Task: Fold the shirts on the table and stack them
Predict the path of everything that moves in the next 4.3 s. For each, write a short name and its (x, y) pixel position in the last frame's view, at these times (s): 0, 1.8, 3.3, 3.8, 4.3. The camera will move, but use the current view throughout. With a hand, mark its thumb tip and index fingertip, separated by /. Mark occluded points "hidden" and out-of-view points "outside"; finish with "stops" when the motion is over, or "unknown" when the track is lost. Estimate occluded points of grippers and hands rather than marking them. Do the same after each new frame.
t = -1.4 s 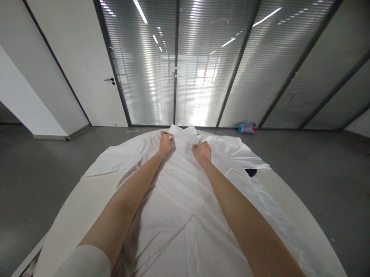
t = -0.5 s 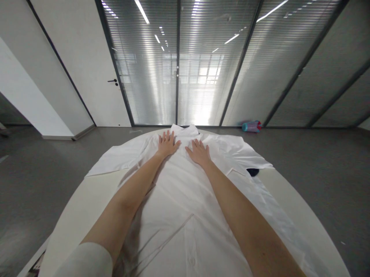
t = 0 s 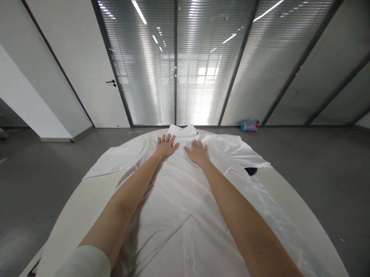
white collared shirt: (180, 198) (175, 207) (175, 202) (176, 201) (170, 207)
left hand: (178, 145)/(174, 136) outside unknown
right hand: (185, 147)/(192, 142) (203, 148)/(208, 151) (186, 138)/(188, 138) (181, 138)/(185, 134) (179, 139)/(183, 134)

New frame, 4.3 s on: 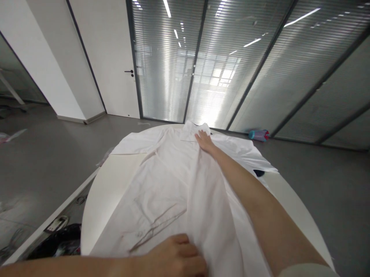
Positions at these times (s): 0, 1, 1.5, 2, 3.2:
right hand: (195, 135)/(198, 132) (184, 145)/(187, 139) (189, 143)/(196, 137) (186, 145)/(187, 139) outside

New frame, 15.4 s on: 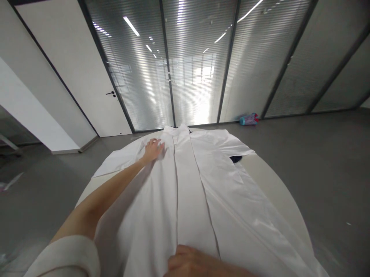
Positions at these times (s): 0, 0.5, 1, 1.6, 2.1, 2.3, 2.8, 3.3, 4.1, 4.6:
white collared shirt: (173, 191) (175, 196) (175, 196) (175, 196) (175, 196) (175, 200) (171, 204) (175, 203) (168, 222) (158, 248)
left hand: (163, 146)/(162, 141) (171, 167)/(172, 155) (176, 190)/(183, 174) outside outside outside outside outside/(147, 264) outside outside/(168, 239)
right hand: outside outside/(144, 268) outside/(152, 251) (188, 235)/(175, 234) outside outside outside (218, 274)/(197, 263) outside outside

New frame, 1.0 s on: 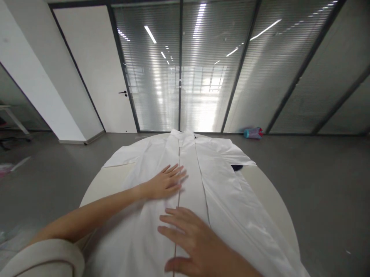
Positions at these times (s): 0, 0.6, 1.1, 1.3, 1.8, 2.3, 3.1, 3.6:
white collared shirt: (178, 194) (178, 194) (178, 194) (177, 197) (174, 198) (177, 199) (172, 211) (164, 227)
left hand: (180, 187)/(187, 174) (157, 276)/(183, 261) outside outside outside (127, 258)/(151, 244) outside (153, 248)/(172, 223)
right hand: (166, 266)/(158, 231) (190, 222)/(179, 220) outside/(193, 276) outside outside (212, 261)/(194, 249) outside/(200, 263) outside

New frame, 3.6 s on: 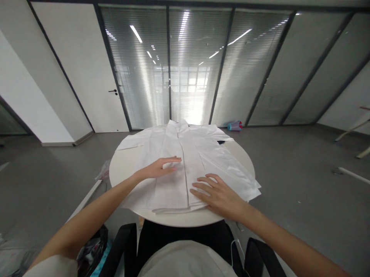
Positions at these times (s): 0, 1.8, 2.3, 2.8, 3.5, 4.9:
white collared shirt: (182, 163) (181, 145) stops
right hand: (203, 198)/(190, 191) (178, 145)/(180, 150) (176, 146)/(178, 151) (178, 146)/(180, 150) (177, 147)/(181, 148) (186, 160)/(186, 152)

